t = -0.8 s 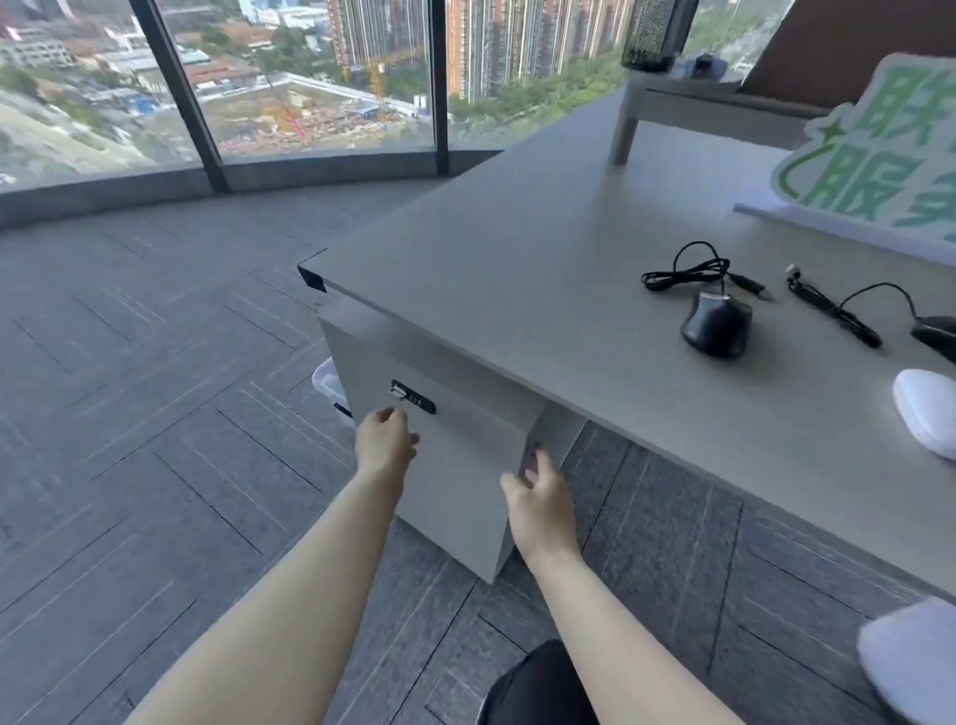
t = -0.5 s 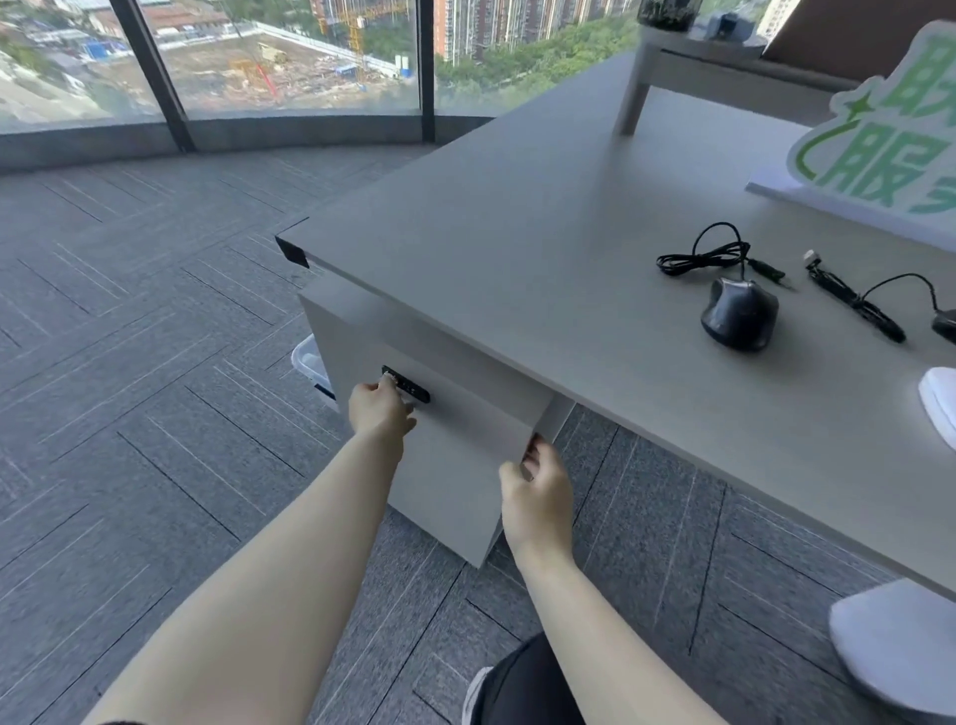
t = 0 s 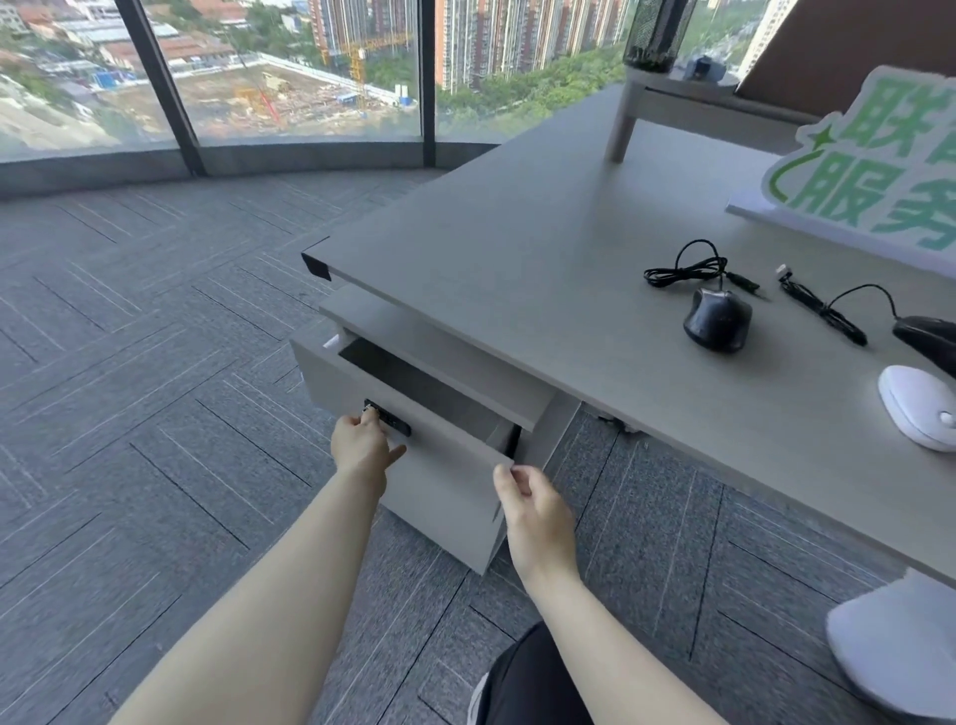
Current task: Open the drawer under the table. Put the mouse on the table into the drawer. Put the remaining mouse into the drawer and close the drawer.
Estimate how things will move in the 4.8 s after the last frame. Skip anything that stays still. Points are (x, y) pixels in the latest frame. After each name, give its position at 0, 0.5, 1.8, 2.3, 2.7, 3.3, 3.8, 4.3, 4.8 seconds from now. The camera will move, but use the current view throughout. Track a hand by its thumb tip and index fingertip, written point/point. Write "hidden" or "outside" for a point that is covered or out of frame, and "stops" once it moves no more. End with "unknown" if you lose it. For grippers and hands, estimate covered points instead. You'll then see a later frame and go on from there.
grey cabinet drawer: (406, 407) (341, 521) (517, 533) stops
black wired mouse: (717, 320) (717, 320) (741, 318) (730, 288) (624, 66) (312, 429) (339, 478) (330, 499) (330, 499)
white wireless mouse: (920, 407) (920, 407) (942, 398) (917, 373) (820, 268) (386, 463) hidden hidden hidden
black wired mouse: (929, 339) (929, 339) (929, 339) (929, 339) (929, 339) (929, 339) (929, 339) (929, 339) (918, 357)
left hand: (369, 414)/(373, 419) (223, 556)/(237, 552) (772, 332)/(740, 292) (751, 310)/(735, 266) (648, 105)/(619, 14) (327, 451)/(313, 409) (343, 473)/(328, 456) (662, 328)/(675, 311) outside
right hand: (502, 465)/(494, 479) (352, 689)/(391, 680) (910, 401)/(951, 358) (904, 397)/(912, 347) (776, 314)/(812, 230) (372, 475)/(394, 443) (400, 492)/(397, 434) (823, 327)/(804, 285) outside

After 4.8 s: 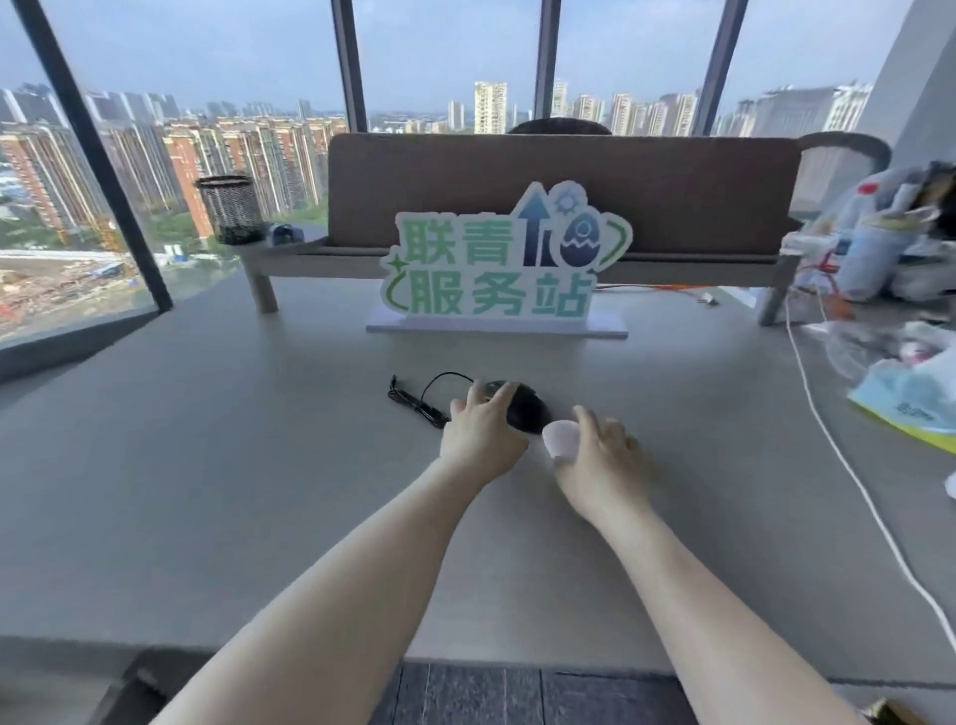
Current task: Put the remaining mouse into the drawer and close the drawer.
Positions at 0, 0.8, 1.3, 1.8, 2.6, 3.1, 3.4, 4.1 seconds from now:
grey cabinet drawer: (67, 700) (67, 700) (67, 700) (67, 700) (67, 700) outside outside outside
black wired mouse: (517, 407) (398, 393) outside outside outside outside stops
white wireless mouse: (565, 441) (508, 427) outside outside outside outside outside hidden
left hand: (519, 435)/(516, 380) (417, 414)/(412, 382) outside outside outside outside outside outside
right hand: (561, 453)/(581, 409) (507, 442)/(514, 398) outside outside outside unknown

